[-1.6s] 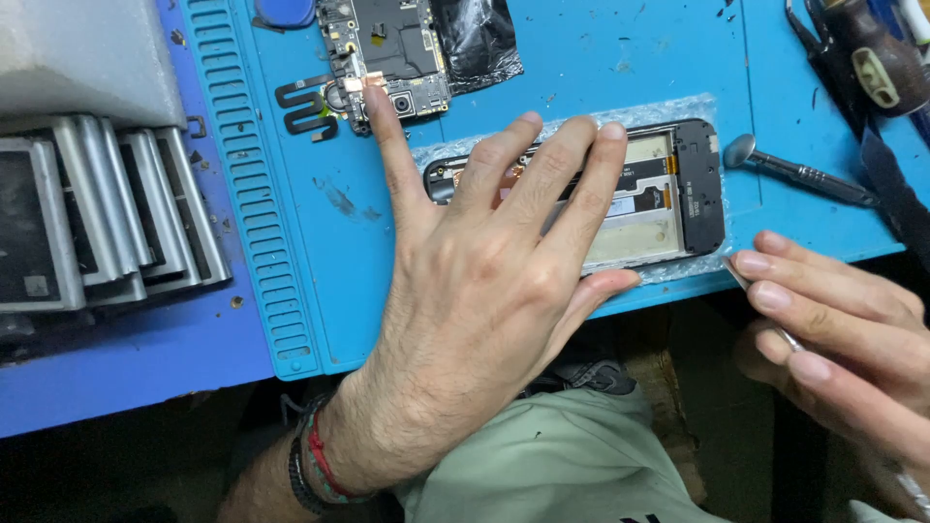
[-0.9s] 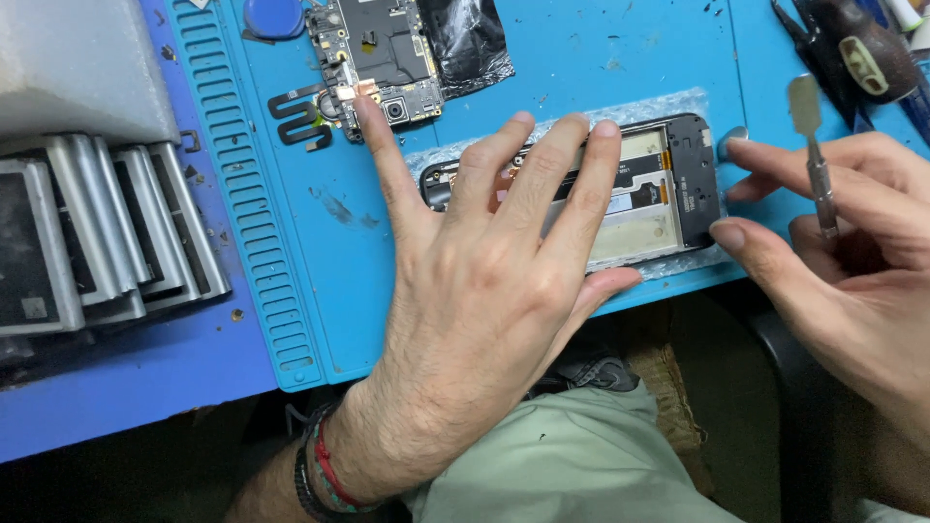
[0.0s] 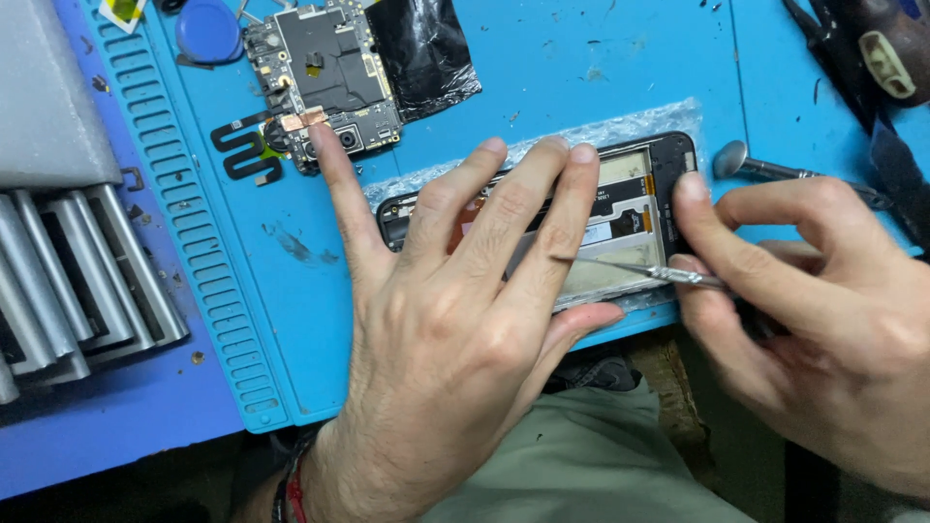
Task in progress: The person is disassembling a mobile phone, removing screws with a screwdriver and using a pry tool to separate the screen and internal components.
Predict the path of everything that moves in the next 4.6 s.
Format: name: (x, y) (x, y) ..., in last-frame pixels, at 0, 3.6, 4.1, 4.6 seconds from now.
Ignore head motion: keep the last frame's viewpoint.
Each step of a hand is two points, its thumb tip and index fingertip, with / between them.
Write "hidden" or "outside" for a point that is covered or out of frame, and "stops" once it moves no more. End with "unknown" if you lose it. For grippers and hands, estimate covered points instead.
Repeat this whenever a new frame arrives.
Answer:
black precision screwdriver: (796, 177) (915, 5) (905, 96) (899, 143)
left hand: (626, 322)/(586, 147) (702, 218)/(666, 199) (701, 153)/(668, 187) (733, 194)/(691, 192)
right hand: (692, 263)/(682, 185) outside outside outside

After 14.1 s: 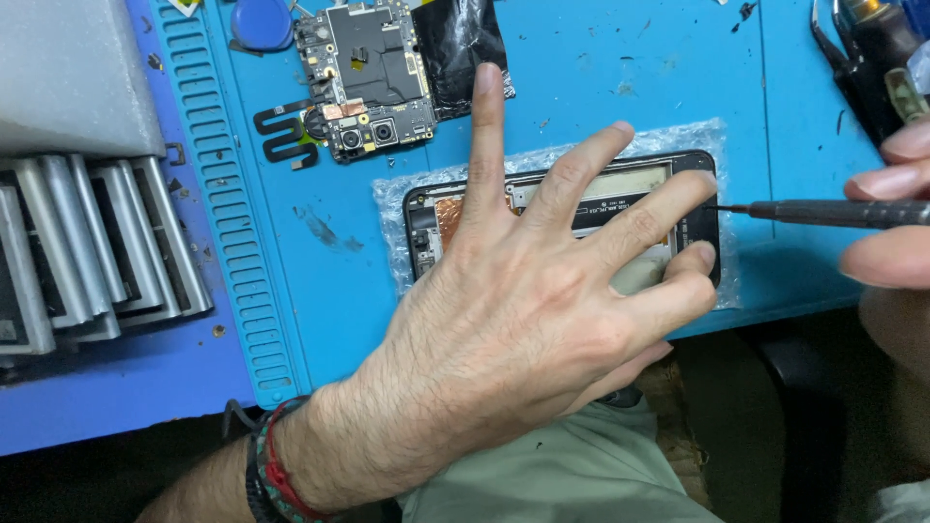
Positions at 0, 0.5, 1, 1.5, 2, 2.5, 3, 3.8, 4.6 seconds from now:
black precision screwdriver: hidden (842, 200) (846, 189) (858, 214) outside outside (912, 106) (908, 146) (904, 179)
left hand: (675, 281)/(678, 261) (679, 285)/(680, 269) (678, 293)/(676, 269) (671, 306)/(678, 264) (671, 359)/(718, 267) (665, 326)/(594, 274) (705, 230)/(675, 176) (805, 215)/(726, 230) (666, 369)/(678, 235)

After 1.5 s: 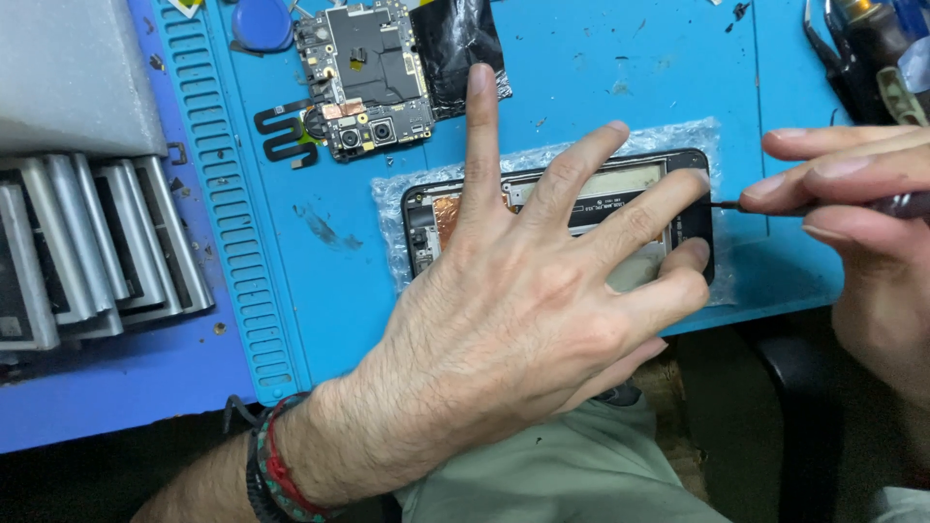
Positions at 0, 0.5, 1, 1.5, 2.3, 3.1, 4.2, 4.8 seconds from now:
black precision screwdriver: (850, 206) outside outside (902, 100) (898, 139) (895, 172) (841, 254) (854, 250)
left hand: (666, 298)/(672, 256) (667, 351)/(710, 258) (657, 313)/(587, 264) (698, 222)/(667, 168) (792, 203)/(716, 219) (663, 362)/(671, 227) (653, 342)/(669, 221) (653, 350)/(671, 222)
right hand: (828, 192)/(824, 176) outside/(912, 129) outside outside unknown

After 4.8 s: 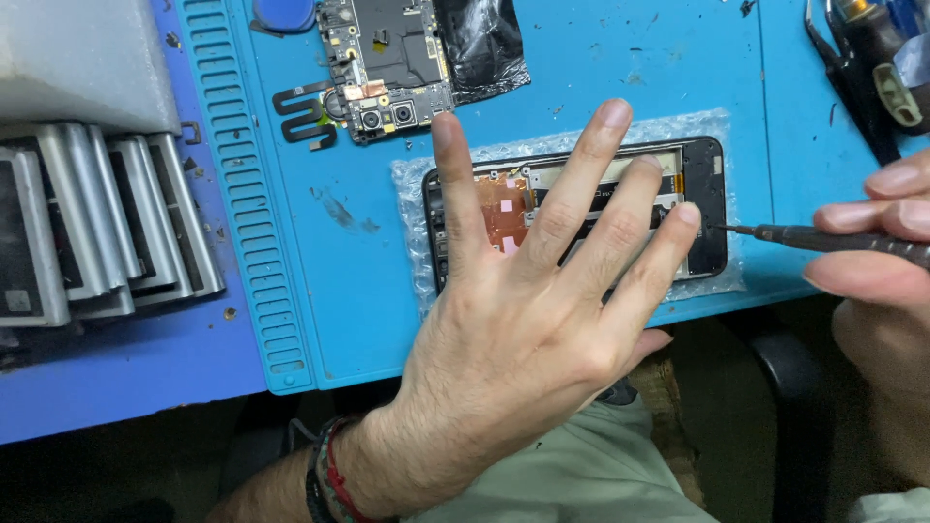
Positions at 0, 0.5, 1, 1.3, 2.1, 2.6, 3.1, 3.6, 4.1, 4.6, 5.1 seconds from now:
black precision screwdriver: (846, 243) (845, 227) (853, 228) (862, 228) outside outside outside outside outside outside (922, 94)
left hand: (661, 339)/(685, 210) (658, 348)/(686, 211) (660, 351)/(684, 214) (658, 352)/(692, 217) (695, 380)/(701, 218) (711, 283)/(666, 257) (788, 87)/(747, 55) (798, 88)/(785, 76) (814, 103)/(800, 87) (818, 110)/(796, 98) (812, 145)/(797, 137)
right hand: (844, 268)/(823, 269) (893, 265)/(840, 228) (862, 233)/(830, 204) (866, 240)/(789, 220) outside outside outside outside outside outside outside/(916, 76)

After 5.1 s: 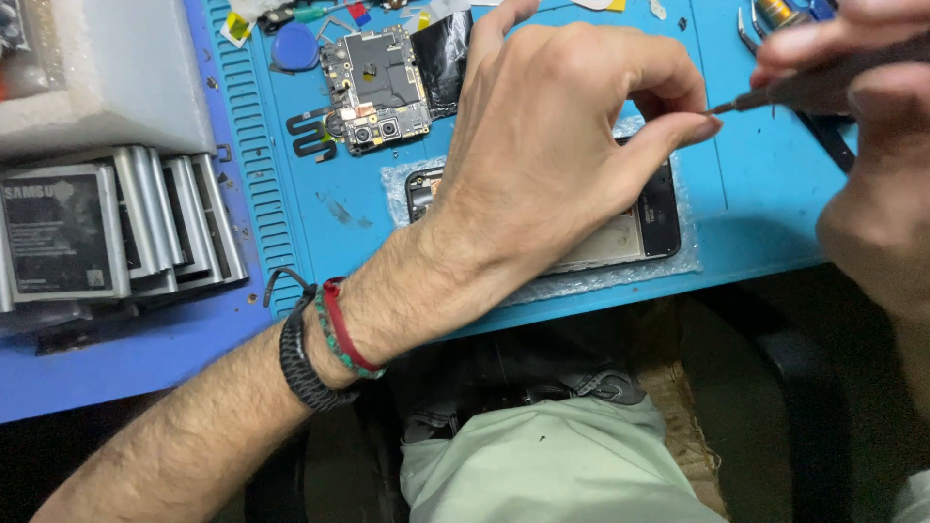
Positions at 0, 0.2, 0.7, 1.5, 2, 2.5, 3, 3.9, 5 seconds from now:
black precision screwdriver: (821, 83) (808, 197) (796, 244) (804, 261) (795, 248) (793, 250) (800, 260) (805, 261) outside
left hand: (710, 128)/(696, 123) (691, 232)/(661, 112) (584, 280)/(533, 145) (560, 269)/(474, 150) (563, 275)/(477, 150) (567, 275)/(479, 149) (568, 275)/(479, 152) (566, 278)/(479, 153) (562, 268)/(505, 151)
right hand: (870, 79)/(821, 68) (866, 215)/(844, 202) (816, 242)/(817, 208) (813, 278)/(810, 231) (796, 256)/(806, 223) (831, 257)/(809, 200) (832, 253)/(769, 238) (782, 243)/(760, 236) outside

